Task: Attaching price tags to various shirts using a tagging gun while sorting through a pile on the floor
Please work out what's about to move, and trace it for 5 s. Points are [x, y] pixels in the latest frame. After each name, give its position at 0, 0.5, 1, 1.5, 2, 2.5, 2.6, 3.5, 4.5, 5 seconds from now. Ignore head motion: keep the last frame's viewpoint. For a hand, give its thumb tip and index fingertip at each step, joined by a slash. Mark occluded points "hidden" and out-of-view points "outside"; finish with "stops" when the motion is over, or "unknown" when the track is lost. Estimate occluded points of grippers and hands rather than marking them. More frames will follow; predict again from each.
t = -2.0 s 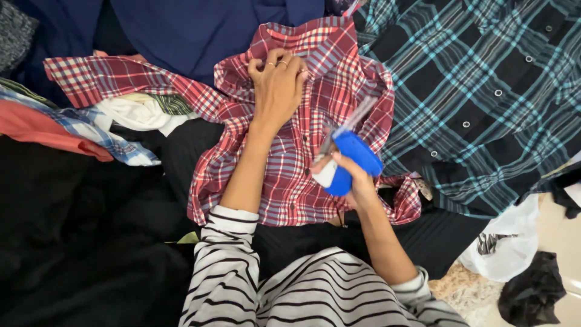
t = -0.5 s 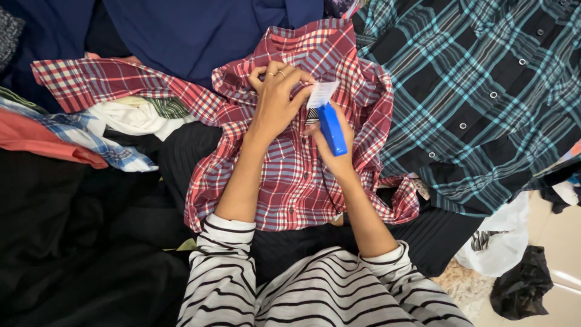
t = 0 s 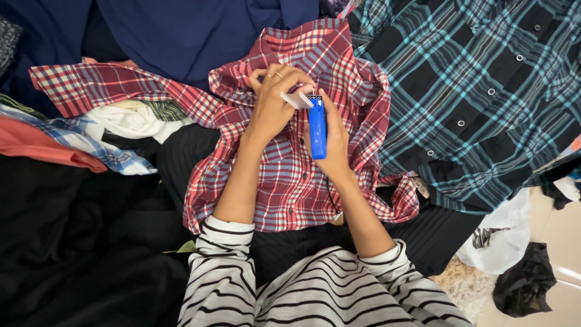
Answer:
blue tagging gun: [317, 128] [318, 127] [320, 128] [315, 129] [317, 130] [313, 131] [314, 131] [325, 126] [331, 119] [328, 112]
right hand: [306, 126]/[320, 92] [305, 130]/[322, 92] [307, 129]/[318, 91] [307, 130]/[324, 85] [310, 133]/[319, 96] [308, 129]/[320, 95] [308, 126]/[319, 93] [305, 120]/[320, 91] [315, 120]/[323, 86] [315, 102]/[325, 109]

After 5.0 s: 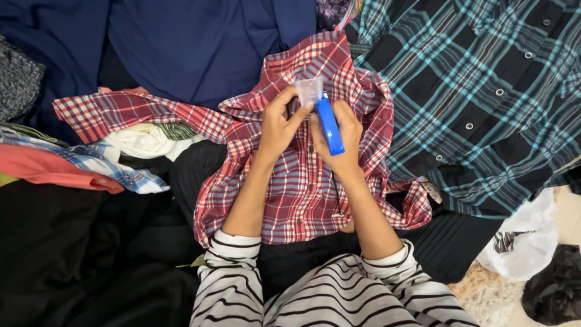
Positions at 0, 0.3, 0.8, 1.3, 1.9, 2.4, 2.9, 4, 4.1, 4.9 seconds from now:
blue tagging gun: [329, 126] [328, 126] [316, 163] [326, 126] [342, 139] [362, 174] [399, 194] [454, 247] [453, 250] [487, 270]
red plaid shirt: [298, 162] [297, 162] [292, 164] [292, 164] [296, 163] [305, 159] [325, 170] stops
black-and-white striped price tag: [310, 111] [307, 114] [294, 97] [298, 104] [306, 115] [301, 113] stops
left hand: [312, 103]/[312, 93] [307, 102]/[305, 95] [290, 85]/[288, 78] [295, 90]/[271, 69] [290, 86]/[274, 69] [282, 85]/[271, 73] [270, 87]/[270, 85] [388, 168]/[385, 169] [413, 209]/[417, 207] [349, 167]/[358, 161]
right hand: [315, 117]/[325, 123] [316, 117]/[321, 126] [301, 152]/[309, 155] [299, 121]/[311, 121] [310, 132]/[325, 131] [337, 172]/[345, 170] [375, 191]/[383, 187] [442, 263]/[462, 242] [442, 266]/[461, 246] [415, 203]/[424, 185]

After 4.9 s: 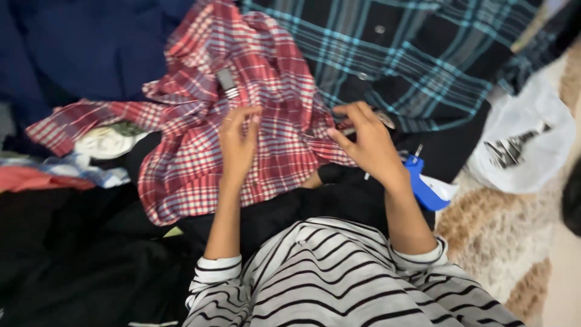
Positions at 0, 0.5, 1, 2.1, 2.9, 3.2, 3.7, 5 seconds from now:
red plaid shirt: [254, 132] [244, 126] [238, 120] outside outside outside outside outside
navy blue blouse: [91, 50] [91, 50] [91, 50] [91, 50] [91, 50] [91, 50] [91, 50] [127, 48]
black-and-white striped price tag: [227, 82] [227, 82] [231, 99] outside outside stops
left hand: [257, 118]/[262, 110] [178, 96]/[149, 89] [135, 93]/[136, 91] outside [353, 17]/outside [332, 70]/[333, 41] [183, 89]/[169, 75] [83, 145]/[100, 122]
right hand: [330, 135]/[333, 114] [271, 64]/[286, 29] [317, 34]/[317, 26] outside [412, 20]/outside [396, 60]/[409, 31] [278, 112]/[268, 106] [221, 73]/[219, 63]

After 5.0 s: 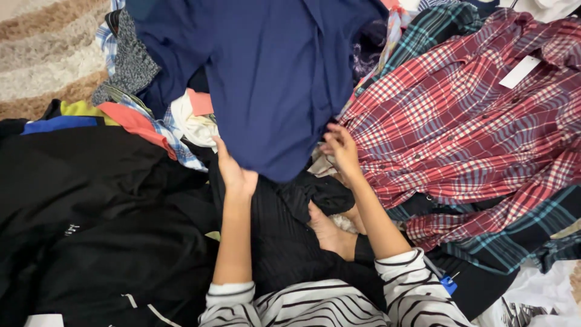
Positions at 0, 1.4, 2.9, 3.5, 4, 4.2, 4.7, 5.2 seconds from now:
navy blue blouse: [268, 82] [265, 109] [311, 203] [377, 186] [328, 148] [315, 184] [300, 219] [299, 214]
left hand: [216, 132]/[233, 122] [182, 167]/[194, 161] [204, 165]/[215, 161] [263, 110]/[269, 109] [210, 156]/[199, 143] [202, 188]/[193, 180] [188, 242]/[164, 219] [313, 150]/[304, 132]
right hand: [328, 135]/[328, 127] [335, 90]/[338, 87] [460, 243]/[441, 206] [533, 204]/[516, 197] [445, 211]/[452, 204] [416, 223]/[434, 209] [394, 293]/[393, 260] [331, 170]/[329, 157]

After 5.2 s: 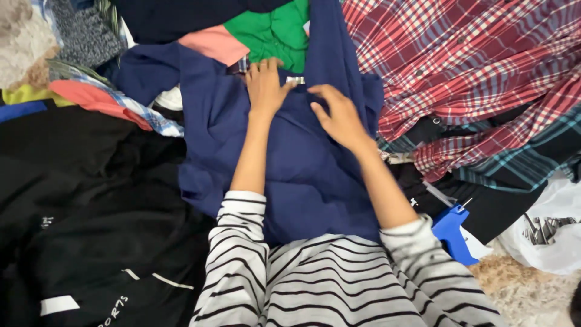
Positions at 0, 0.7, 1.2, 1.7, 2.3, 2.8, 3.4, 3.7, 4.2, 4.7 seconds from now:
left hand: [295, 86]/[280, 66] [300, 90]/[300, 86] [299, 90]/[301, 85] [298, 93]/[300, 88] [302, 88]/[302, 86] [299, 87]/[305, 75] [303, 94]/[304, 90] stops
right hand: [312, 104]/[307, 89] [312, 95]/[304, 81] [311, 95]/[305, 83] [302, 91]/[306, 83] [308, 87]/[309, 87] [307, 90]/[308, 90] [306, 92]/[307, 92] [305, 92]/[305, 93] [307, 92]/[308, 87] [310, 90]/[309, 90]

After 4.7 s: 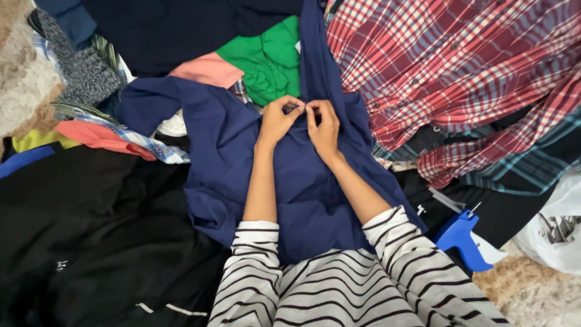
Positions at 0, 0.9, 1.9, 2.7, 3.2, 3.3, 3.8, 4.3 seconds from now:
navy blue blouse: [298, 182] [303, 174] [297, 177] [299, 172] [296, 173] [295, 174] [298, 173] [309, 176]
black-and-white striped price tag: hidden hidden hidden hidden [563, 225] [566, 223] outside [462, 135]
left hand: [303, 108]/[303, 104] [298, 99]/[298, 87] [289, 97]/[287, 85] [297, 109]/[300, 96] [294, 108]/[296, 96] [294, 107]/[295, 96] [289, 104]/[292, 94] [302, 109]/[298, 105]
right hand: [309, 106]/[309, 107] [317, 71]/[303, 65] [335, 139]/[330, 135] [562, 229]/[578, 217] [567, 225]/[570, 223] [563, 225]/[567, 224] outside [484, 148]/[488, 147]

